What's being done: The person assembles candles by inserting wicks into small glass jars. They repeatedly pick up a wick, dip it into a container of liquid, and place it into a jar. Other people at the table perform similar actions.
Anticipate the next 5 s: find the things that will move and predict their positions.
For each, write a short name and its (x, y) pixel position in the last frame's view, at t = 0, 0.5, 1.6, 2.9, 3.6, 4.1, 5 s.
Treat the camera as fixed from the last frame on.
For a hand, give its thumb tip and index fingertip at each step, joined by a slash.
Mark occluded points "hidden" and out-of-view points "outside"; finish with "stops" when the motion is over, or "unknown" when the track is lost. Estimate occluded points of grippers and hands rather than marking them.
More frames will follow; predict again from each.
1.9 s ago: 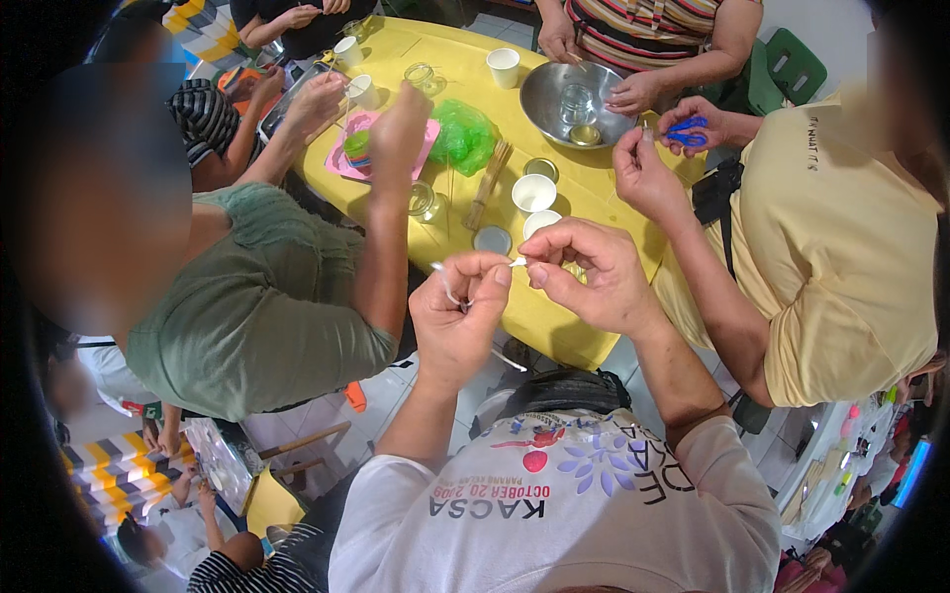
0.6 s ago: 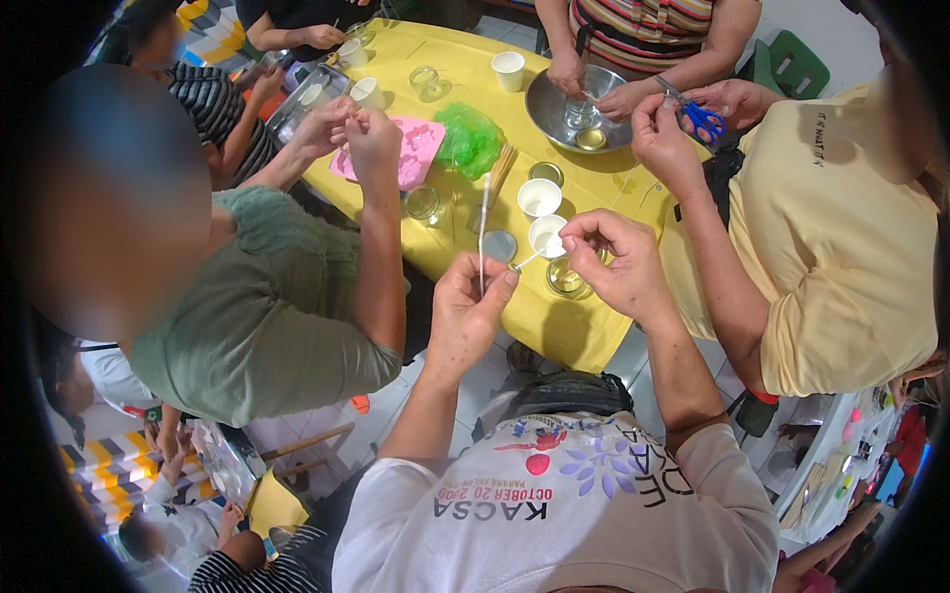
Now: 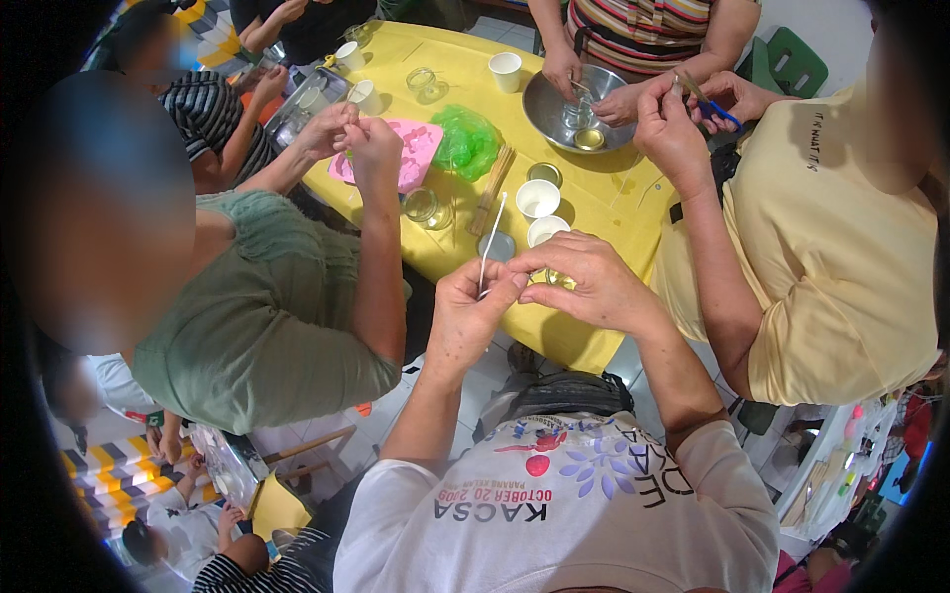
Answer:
white wick with metal tab: (514, 282) (522, 278) (557, 273) (536, 290) (535, 293) (536, 294) (534, 275)
plain white wick: (488, 249) (472, 250) (536, 247) (518, 276) (516, 281) (514, 284) (516, 259)
left hand: (520, 277)/(519, 281) (501, 276)/(499, 287) (553, 277)/(549, 279) (532, 291)/(531, 296) (528, 296)/(528, 297) (530, 301)/(530, 299) (525, 280)/(523, 281)
right hand: (531, 295)/(522, 269) (551, 282)/(552, 263) (564, 283)/(563, 262) (554, 288)/(548, 280) (551, 294)/(546, 285) (550, 291)/(546, 286) (537, 290)/(528, 266)

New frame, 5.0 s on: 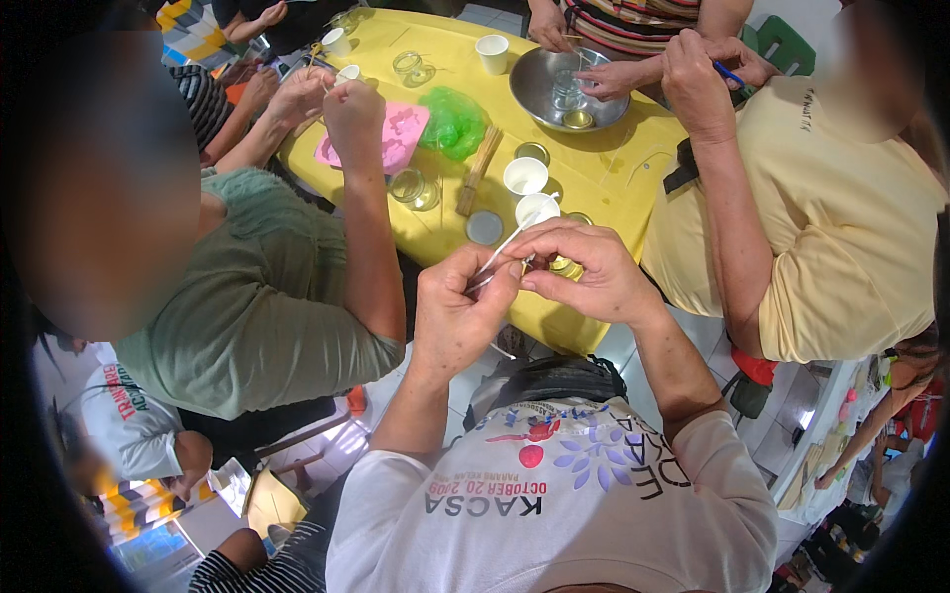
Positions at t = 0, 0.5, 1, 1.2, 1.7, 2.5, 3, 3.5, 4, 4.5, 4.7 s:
white wick with metal tab: (524, 264) (531, 264) (483, 274) (502, 263) (508, 277) (565, 219) (555, 202) (552, 189) (543, 181) stops
plain white wick: (503, 246) (506, 246) (496, 229) (530, 233) (448, 188) (475, 196) (491, 191) (490, 194) (481, 200) (476, 200) (474, 199)
left hand: (514, 269)/(512, 270) (517, 273)/(511, 275) (519, 260)/(500, 274) (529, 252)/(508, 261) (474, 233)/(473, 213) (500, 221)/(517, 213) (514, 205)/(518, 196) (511, 209)/(514, 200) (506, 212)/(506, 204) stops
right hand: (528, 281)/(517, 254) (539, 276)/(539, 250) (530, 272)/(528, 250) (524, 276)/(524, 254) (541, 258)/(539, 246) (519, 224)/(512, 206) (524, 200)/(522, 191) (520, 189)/(520, 198) (523, 181)/(523, 191) (530, 165)/(525, 186) (528, 170)/(527, 186)

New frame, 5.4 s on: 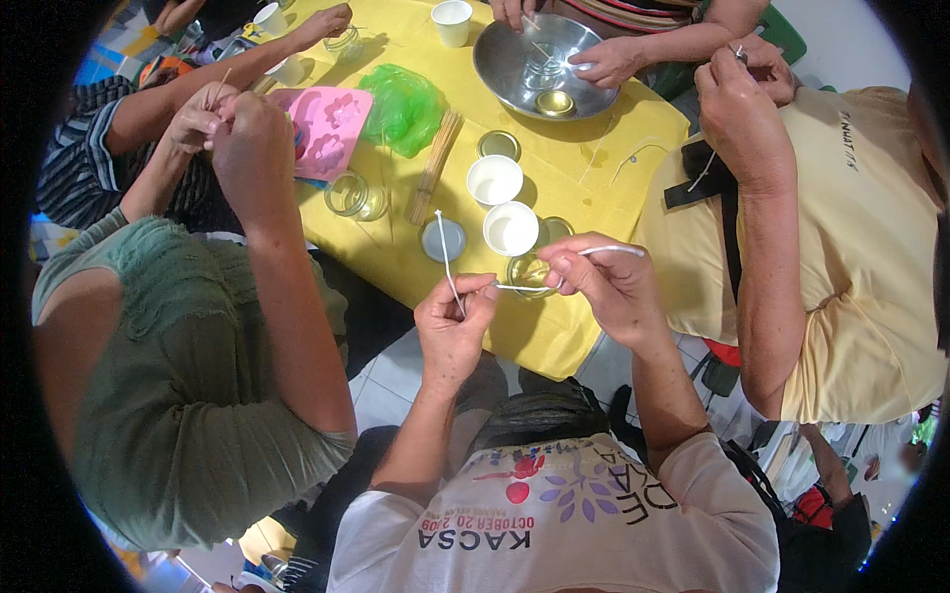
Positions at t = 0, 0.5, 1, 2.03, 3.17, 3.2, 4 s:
white wick with metal tab: (564, 273) (568, 268) (576, 287) (559, 364) (487, 432) (489, 435) (551, 421)
plain white wick: (447, 267) (448, 283) (428, 309) (447, 335) (362, 371) (362, 373) (394, 394)
left hand: (491, 290)/(491, 281) (484, 297)/(495, 277) (471, 324)/(481, 300) (473, 341)/(488, 322) (408, 386)/(410, 369) (410, 389)/(410, 373) (434, 398)/(442, 383)
right hand: (564, 258)/(549, 256) (582, 265)/(585, 253) (587, 287)/(590, 272) (545, 406)/(555, 386) (471, 488)/(473, 479) (473, 493)/(474, 484) (545, 467)/(524, 423)

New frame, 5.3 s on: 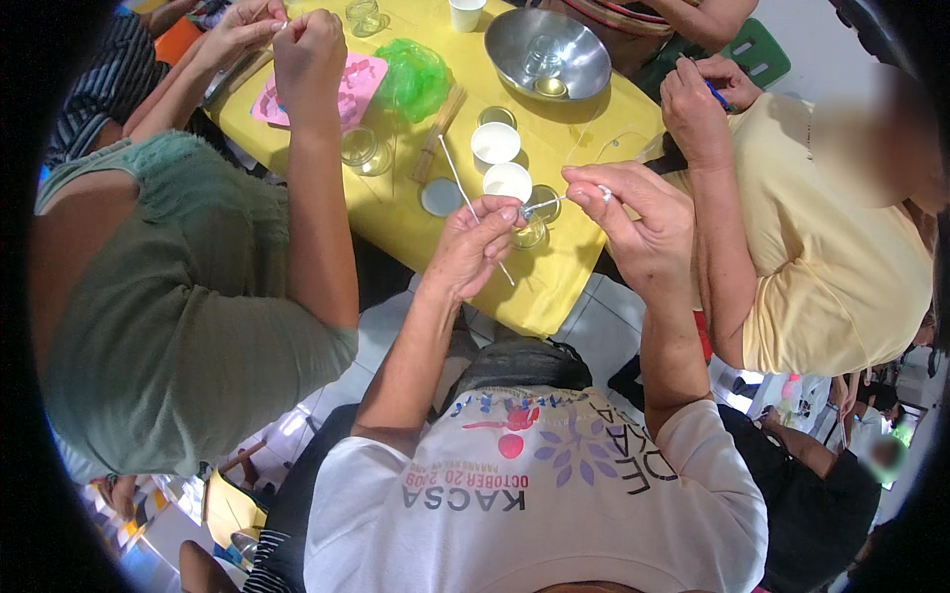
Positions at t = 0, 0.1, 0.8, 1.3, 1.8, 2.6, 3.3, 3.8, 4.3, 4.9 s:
white wick with metal tab: (564, 199) (552, 201) (527, 213) (553, 218) (554, 218) (559, 210) (619, 261) (622, 285) (592, 268) (601, 289)
plain white wick: (472, 211) (466, 215) (483, 222) (520, 213) (537, 211) (533, 205) (588, 251) (608, 276) (581, 279) (572, 285)
left hand: (507, 210)/(516, 202) (501, 212)/(508, 206) (505, 221)/(505, 218) (538, 220)/(532, 212) (551, 223)/(548, 217) (552, 214)/(546, 213) (611, 256)/(604, 253) (627, 279)/(617, 273) (600, 281)/(587, 274) (585, 295)/(576, 287)
right hand: (580, 190)/(574, 173) (568, 195)/(562, 181) (532, 216)/(530, 208) (545, 219)/(540, 205) (560, 209)/(559, 196) (574, 217)/(574, 208) (625, 272)/(623, 262) (618, 288)/(614, 280) (604, 276)/(600, 270) (622, 286)/(620, 282)

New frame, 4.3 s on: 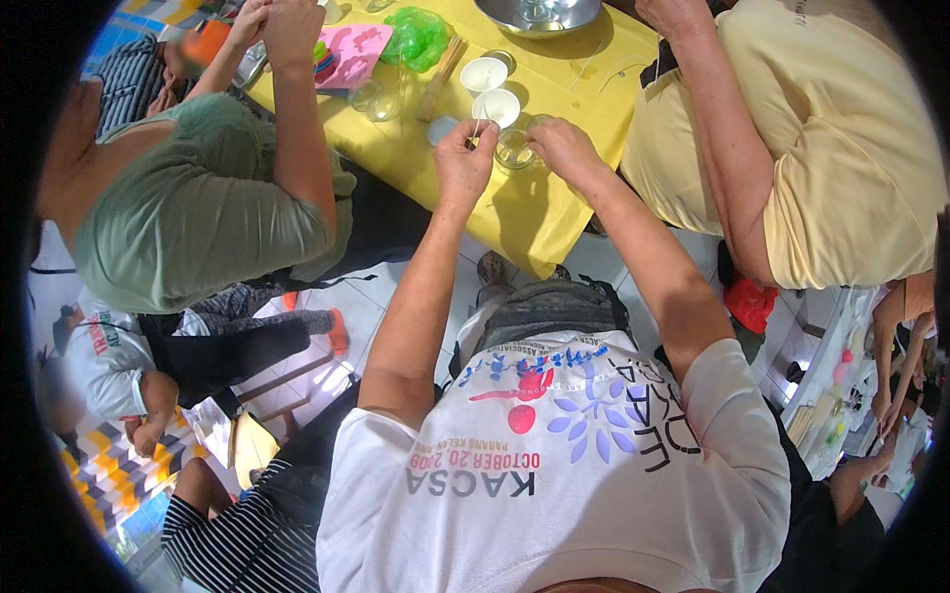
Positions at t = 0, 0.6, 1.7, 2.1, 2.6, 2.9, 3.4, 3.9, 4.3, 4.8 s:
white wick with metal tab: (520, 136) (531, 157) (542, 153) (540, 152) (531, 148) (530, 152) (522, 148) (523, 144) stops
plain white wick: (477, 127) (473, 139) (495, 150) (500, 140) (499, 142) (499, 145) (499, 143) (493, 143) (498, 134) (497, 132)
left hand: (496, 127)/(489, 126) (489, 148)/(485, 146) (509, 154)/(505, 152) (513, 141)/(507, 137) (511, 147)/(504, 143) (512, 148)/(504, 145) (511, 149)/(505, 146) (505, 146)/(497, 143) (509, 139)/(502, 136) (505, 137)/(498, 134)
right hand: (536, 144)/(532, 141) (554, 152)/(557, 152) (555, 157)/(557, 156) (549, 154)/(553, 149) (539, 148)/(545, 145) (542, 144)/(547, 144) (535, 146)/(534, 145) (526, 141)/(527, 141) (532, 134)/(531, 133) (528, 146)/(527, 142)

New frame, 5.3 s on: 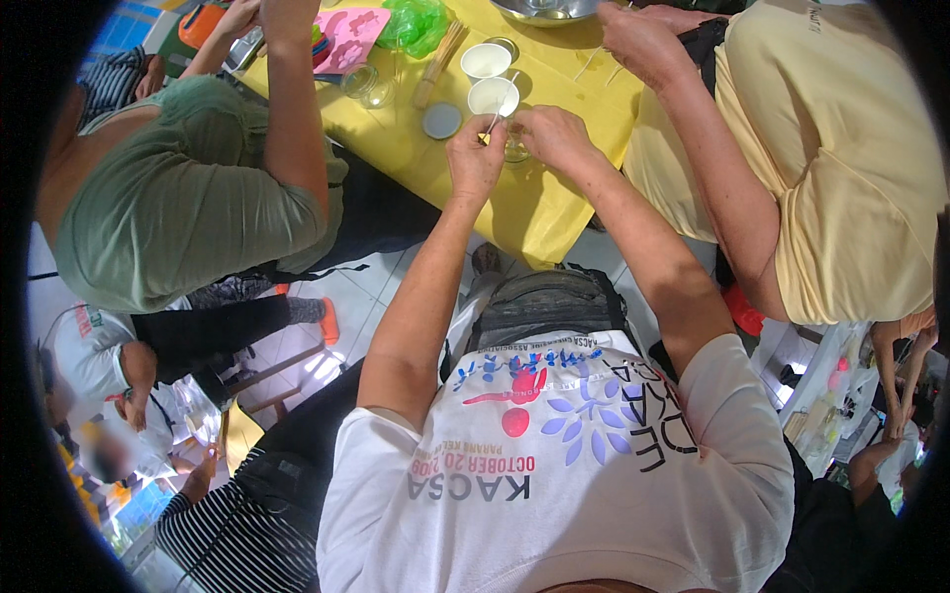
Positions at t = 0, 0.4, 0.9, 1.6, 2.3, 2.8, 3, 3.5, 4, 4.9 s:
white wick with metal tab: hidden hidden hidden (423, 178) (439, 209) (444, 209) (444, 207) (449, 209) (458, 206) hidden
plain white wick: (496, 117) (499, 118) (487, 121) (377, 226) (402, 260) (399, 256) (400, 257) (426, 204) (446, 208) (448, 217)
left hand: (504, 122)/(497, 118) (506, 126)/(499, 122) (489, 136)/(481, 126) (386, 234)/(394, 233) (408, 268)/(411, 262) (406, 265)/(408, 260) (405, 261)/(406, 258) (432, 218)/(433, 205) (449, 216)/(446, 208) (445, 220)/(448, 214)
right hand: (527, 134)/(523, 131) (524, 138)/(521, 136) (504, 145)/(503, 140) (422, 186)/(428, 179) (438, 214)/(441, 210) (443, 212)/(445, 207) (444, 211)/(447, 207) (458, 210)/(462, 206) stops

